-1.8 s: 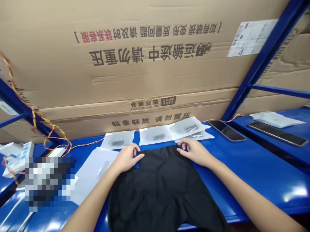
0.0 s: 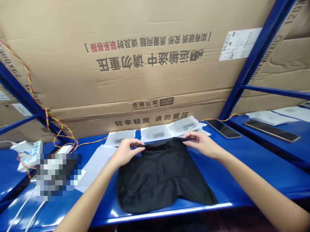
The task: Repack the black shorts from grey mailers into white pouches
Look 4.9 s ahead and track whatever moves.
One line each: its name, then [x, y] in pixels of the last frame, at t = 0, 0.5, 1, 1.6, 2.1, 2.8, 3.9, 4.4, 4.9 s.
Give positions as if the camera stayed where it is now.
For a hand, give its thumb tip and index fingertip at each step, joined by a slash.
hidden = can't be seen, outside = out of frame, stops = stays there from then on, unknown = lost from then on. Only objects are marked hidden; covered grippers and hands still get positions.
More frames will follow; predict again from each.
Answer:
black shorts: [162, 175] [159, 182] [162, 182] [166, 176] [176, 171] [159, 174] [156, 177] [171, 210] [206, 181]
frosted white zip pouch: [97, 166] [97, 166] [97, 166] [97, 166] [97, 166] [97, 166] [100, 164] [119, 168] [123, 165]
left hand: [145, 149]/[144, 149] [146, 212]/[153, 195] [128, 198]/[134, 192] [170, 190]/[171, 174] [171, 206]/[171, 187] [143, 207]/[149, 197] [111, 170]/[109, 163] [98, 191]/[124, 169] [112, 186]/[129, 166]
right hand: [182, 143]/[182, 143] [203, 201]/[191, 183] [210, 184]/[202, 177] [189, 164]/[194, 167] [200, 147]/[201, 144] [180, 171]/[190, 178] [151, 195]/[153, 166] [178, 204]/[165, 187] [202, 176]/[197, 163]

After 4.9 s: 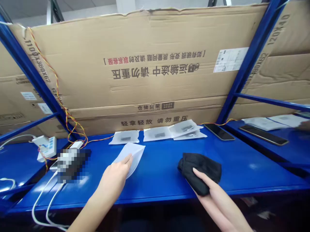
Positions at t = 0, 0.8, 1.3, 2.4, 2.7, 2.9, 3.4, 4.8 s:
black shorts: [199, 170] [148, 184] hidden hidden hidden hidden hidden hidden
frosted white zip pouch: [129, 159] [144, 159] [147, 161] [148, 164] [145, 164] [139, 168] [138, 170] [126, 134]
left hand: [120, 173]/[134, 159] [137, 178]/[157, 158] [136, 175]/[156, 159] [130, 186]/[136, 184] [126, 185]/[132, 186] [121, 188]/[126, 190] unknown
right hand: [195, 165]/[192, 157] [151, 173]/[144, 165] unknown

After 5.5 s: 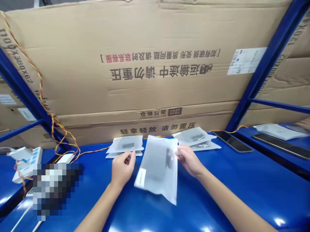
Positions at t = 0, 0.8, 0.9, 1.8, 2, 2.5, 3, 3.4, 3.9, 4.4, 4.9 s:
frosted white zip pouch: [159, 168] [159, 203] [158, 203] [159, 203] [160, 205] [157, 205] [119, 195] [118, 195] [95, 193] stops
black shorts: hidden hidden hidden [155, 202] [157, 203] [166, 183] [182, 192] [182, 193] [193, 188] [197, 187] [165, 186]
left hand: [135, 153]/[135, 161] [154, 167]/[150, 176] [152, 165]/[148, 173] [151, 166]/[146, 174] [152, 168]/[149, 175] [148, 164]/[148, 170] [126, 161]/[124, 165] [143, 184]/[146, 177] [167, 213]/[172, 205] [189, 204]/[189, 195] [149, 187]/[143, 179]
right hand: [172, 153]/[179, 158] [152, 165]/[162, 173] [152, 166]/[163, 174] [165, 190]/[167, 196] [155, 189]/[161, 193] [161, 177]/[164, 170] [189, 187]/[189, 178] [177, 201]/[184, 183] [208, 182]/[203, 179] [208, 188]/[213, 178] [194, 179]/[194, 166]

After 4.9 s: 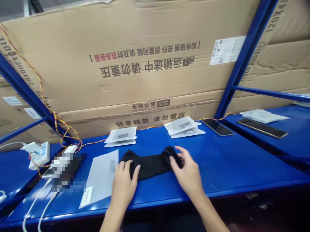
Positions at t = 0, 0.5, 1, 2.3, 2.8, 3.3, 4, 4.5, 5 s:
black shorts: [151, 164] [151, 162] [151, 159] [154, 178] [157, 176] [156, 175] [155, 173] [155, 177] [155, 179]
left hand: [138, 165]/[134, 161] [131, 163]/[130, 163] [125, 172]/[127, 175] [141, 146]/[140, 150] [143, 149]/[141, 150] [141, 149]/[139, 150] [140, 147]/[138, 147] [142, 199]/[142, 185] [126, 195]/[133, 187]
right hand: [174, 158]/[176, 149] [178, 153]/[181, 149] [190, 159]/[189, 158] [170, 140]/[169, 142] [169, 144]/[169, 143] [169, 143]/[169, 144] [174, 141]/[173, 142] [197, 189]/[181, 174] [200, 183]/[192, 180]

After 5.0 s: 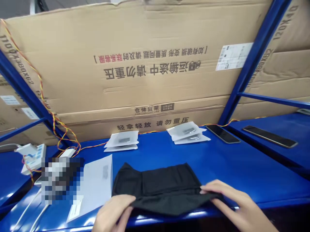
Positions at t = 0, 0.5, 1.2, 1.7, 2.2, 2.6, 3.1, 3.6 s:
frosted white zip pouch: [94, 186] [94, 186] [94, 186] [94, 186] [94, 186] [94, 186] [94, 186] [110, 171]
black shorts: [160, 190] [160, 172] [164, 175] [148, 178] [157, 177] [168, 174] [159, 177] [166, 197]
left hand: [127, 209]/[135, 199] [135, 170]/[138, 165] [170, 216]/[168, 185] [159, 201]/[158, 182] [151, 200]/[158, 192] [154, 207]/[161, 195] [122, 181]/[123, 181] [102, 190]/[116, 172]
right hand: [210, 197]/[201, 192] [184, 162]/[185, 161] [188, 156]/[188, 154] [159, 172]/[159, 169] [176, 171]/[184, 178] [177, 166]/[176, 164] [158, 185]/[157, 166] [172, 221]/[158, 189]

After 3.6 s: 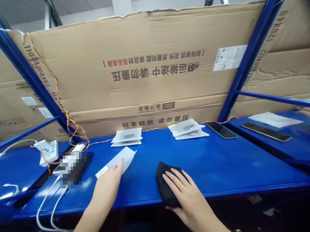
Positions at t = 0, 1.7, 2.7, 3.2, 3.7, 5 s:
frosted white zip pouch: [118, 163] [148, 157] [160, 168] [154, 182] [151, 175] [156, 133]
left hand: [113, 177]/[123, 163] [143, 171]/[165, 155] [154, 195]/[162, 196] [148, 210]/[156, 210] [134, 194]/[140, 195] [142, 178]/[147, 167]

